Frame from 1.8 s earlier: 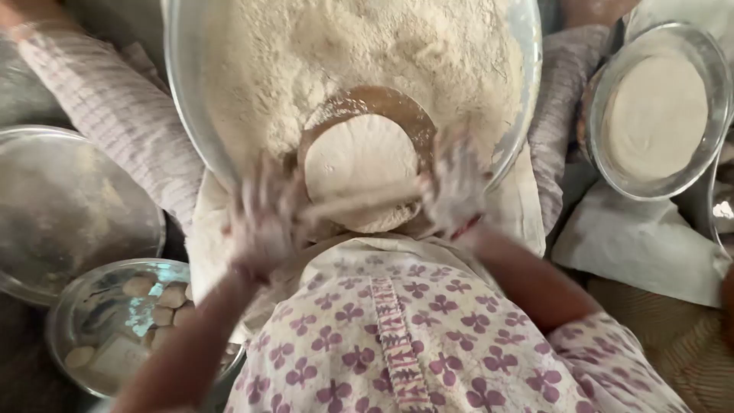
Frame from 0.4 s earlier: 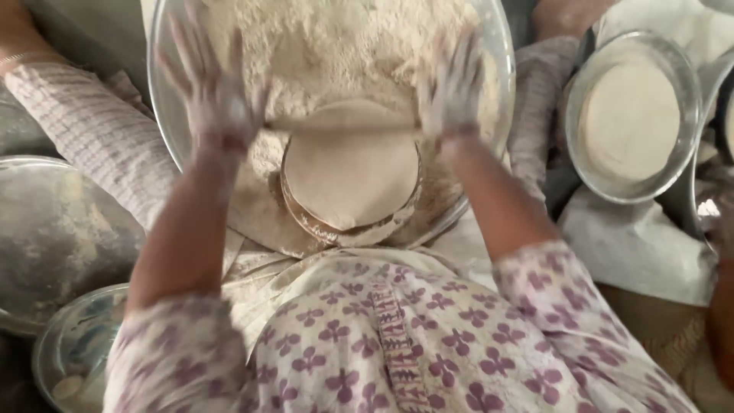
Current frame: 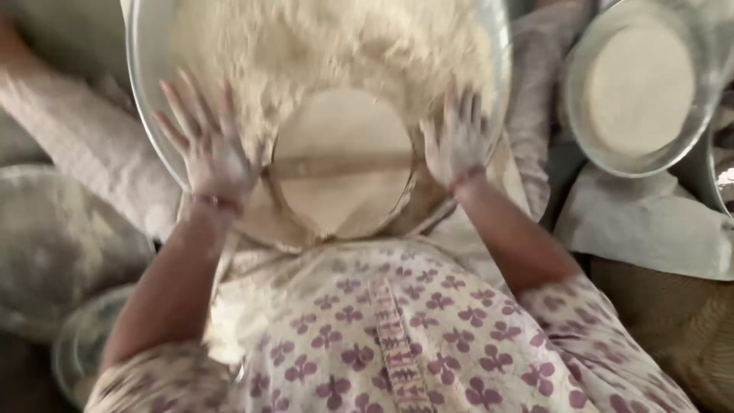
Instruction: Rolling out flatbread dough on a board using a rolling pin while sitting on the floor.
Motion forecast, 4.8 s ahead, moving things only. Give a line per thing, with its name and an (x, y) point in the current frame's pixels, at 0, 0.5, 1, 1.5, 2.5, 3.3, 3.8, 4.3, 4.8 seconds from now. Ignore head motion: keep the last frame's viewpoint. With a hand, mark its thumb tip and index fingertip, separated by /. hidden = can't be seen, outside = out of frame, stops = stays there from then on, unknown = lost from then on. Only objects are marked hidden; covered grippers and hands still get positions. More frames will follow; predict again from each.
ridged wooden rolling pin: (338, 168) (353, 233) (394, 231) (394, 231) (394, 231) (394, 231) (394, 231) (375, 234) (358, 218)
flatbread dough round: (343, 162) (344, 162) (332, 226) (572, 160) hidden hidden hidden hidden hidden
flatbread dough round: hidden hidden hidden hidden hidden hidden hidden (366, 149) (324, 131)
left hand: (266, 130)/(223, 76) (335, 246)/(325, 207) (371, 211)/(362, 203) (399, 175)/(404, 135) (395, 133)/(365, 82) (388, 134)/(355, 85) (355, 221)/(349, 203) (325, 265)/(316, 251) (311, 229)/(311, 208)
right hand: (424, 121)/(455, 77) (410, 201)/(423, 166) (369, 219)/(361, 218) (592, 109)/(600, 96) (410, 27)/(420, 11) (440, 115)/(436, 98) (442, 119)/(434, 110) (358, 138)/(361, 143) (311, 137)/(293, 91)

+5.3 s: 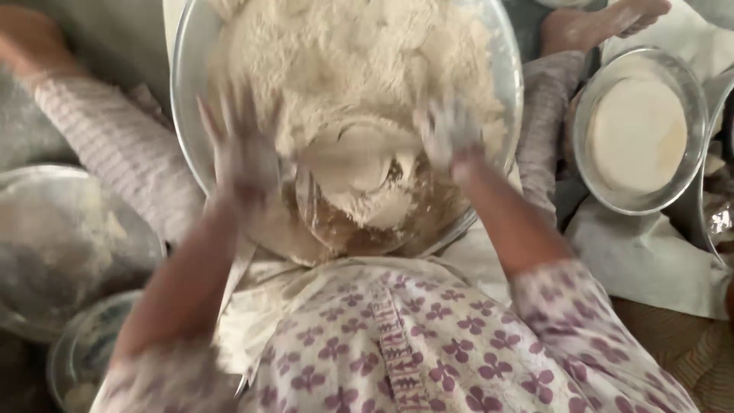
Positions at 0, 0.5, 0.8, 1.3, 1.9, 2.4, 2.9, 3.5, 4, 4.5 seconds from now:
ridged wooden rolling pin: (353, 149) (370, 181) (349, 119) (357, 121) (373, 203) (365, 181) (365, 233) (362, 174) (360, 215) (346, 214)
flatbread dough round: (360, 156) (367, 164) (366, 155) (366, 154) (373, 161) (368, 140) (384, 148) (366, 162) (357, 156) (359, 152)
left hand: (298, 155)/(278, 89) (328, 200)/(308, 142) (292, 84)/(255, 29) (318, 97)/(278, 44) (333, 209)/(318, 162) (337, 190)/(310, 140) (322, 253)/(320, 230) (307, 156)/(285, 114) (308, 207)/(282, 161) (308, 229)/(293, 187)
right hand: (422, 126)/(418, 104) (438, 152)/(448, 147) (433, 95)/(444, 107) (441, 99)/(452, 111) (450, 170)/(459, 174) (454, 148)/(456, 151) (373, 166)/(368, 120) (441, 124)/(462, 92) (432, 189)/(443, 154) (397, 192)/(402, 146)

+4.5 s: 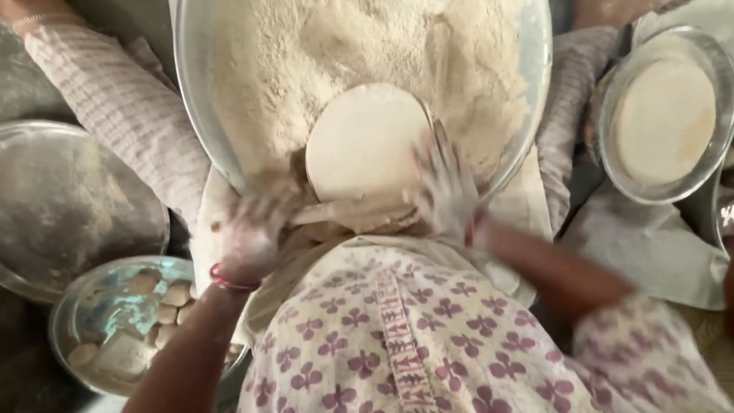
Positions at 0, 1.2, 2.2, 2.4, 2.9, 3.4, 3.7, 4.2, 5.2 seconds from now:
ridged wooden rolling pin: (353, 209) (364, 201) (342, 230) (342, 230) (342, 230) (342, 230) (342, 230) (342, 230) (373, 247)
flatbread dough round: (368, 149) (360, 147) (337, 209) (423, 164) outside hidden hidden hidden hidden
left hand: (313, 233)/(297, 187) (292, 196)/(261, 149) (420, 207)/(415, 165) (424, 225)/(435, 187) (374, 159)/(361, 111) (417, 152)/(396, 95) (417, 152)/(397, 95) (415, 156)/(396, 104) (340, 275)/(343, 254)
right hand: (408, 193)/(415, 144) (443, 157)/(456, 117) (375, 211)/(368, 209) (407, 192)/(403, 190) (656, 110)/(675, 101) (472, 13)/outside (445, 67)/(464, 35) (484, 120)/(483, 112) (343, 142)/(341, 95)

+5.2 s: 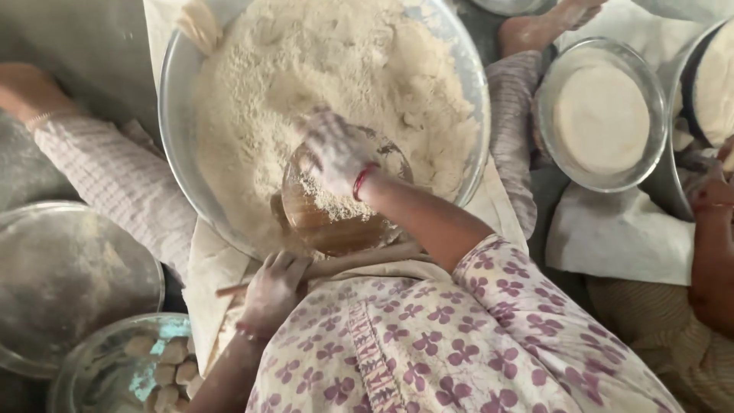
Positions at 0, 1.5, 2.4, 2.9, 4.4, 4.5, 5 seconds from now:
ridged wooden rolling pin: (350, 263) (343, 218) (351, 230) (352, 227) (342, 200) (329, 154) (334, 239)
flatbread dough round: (327, 155) (333, 185) (335, 191) (339, 185) (328, 182) (326, 178) (318, 180)
left hand: (309, 282)/(309, 262) (288, 243)/(278, 193) (289, 209)/(261, 155) (301, 242)/(280, 190) (291, 210)/(259, 158) (269, 132)/(230, 82) (292, 261)/(283, 239)
right hand: (302, 163)/(295, 123) (407, 181)/(415, 184) (409, 178)/(417, 163) (422, 200)/(433, 198) (398, 159)/(414, 121) (395, 102)/(420, 62) (340, 209)/(333, 163)

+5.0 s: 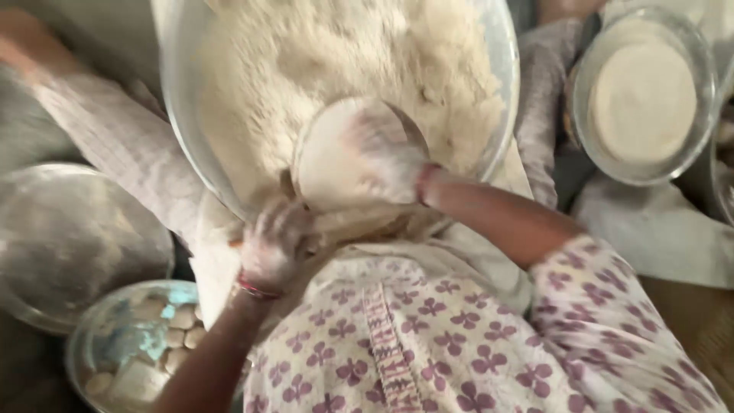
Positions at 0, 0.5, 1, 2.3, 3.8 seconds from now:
ridged wooden rolling pin: (361, 217) (366, 174) (351, 204) (400, 220) hidden
flatbread dough round: (350, 155) (367, 161) (363, 155) outside hidden
left hand: (319, 237)/(310, 214) (310, 180)/(287, 134) (287, 189)/(275, 168) (398, 146)/(386, 98) (409, 159)/(391, 110)
right hand: (371, 186)/(367, 137) (441, 138)/(469, 95) (426, 190)/(442, 157) outside (425, 90)/(423, 86)

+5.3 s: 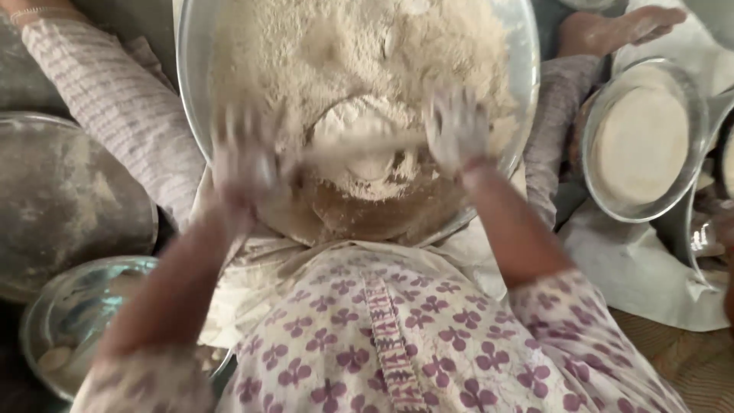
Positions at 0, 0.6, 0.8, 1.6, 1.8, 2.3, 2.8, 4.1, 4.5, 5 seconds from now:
ridged wooden rolling pin: (361, 146) (364, 146) (380, 226) (376, 184) (369, 190) (375, 222) (373, 243) (378, 235) (373, 126) (376, 186)
flatbread dough round: (369, 149) (374, 165) (376, 185) (377, 169) (378, 161) (377, 152) (399, 169) (378, 156) (374, 158) (393, 139)
left hand: (305, 151)/(283, 100) (337, 104)/(284, 63) (329, 219)/(315, 170) (328, 183)/(315, 132) (317, 174)/(294, 123) (338, 230)/(323, 191) (322, 266)/(322, 238) (337, 251)/(337, 225) (299, 91)/(287, 26) (324, 152)/(312, 106)
right hand: (427, 108)/(433, 88) (440, 120)/(451, 121) (449, 177)/(456, 178) (460, 155)/(468, 148) (442, 168)/(452, 168) (446, 198)/(450, 189) (364, 189)/(364, 146) (346, 195)/(331, 141) (457, 93)/(492, 54) (457, 173)/(489, 138)

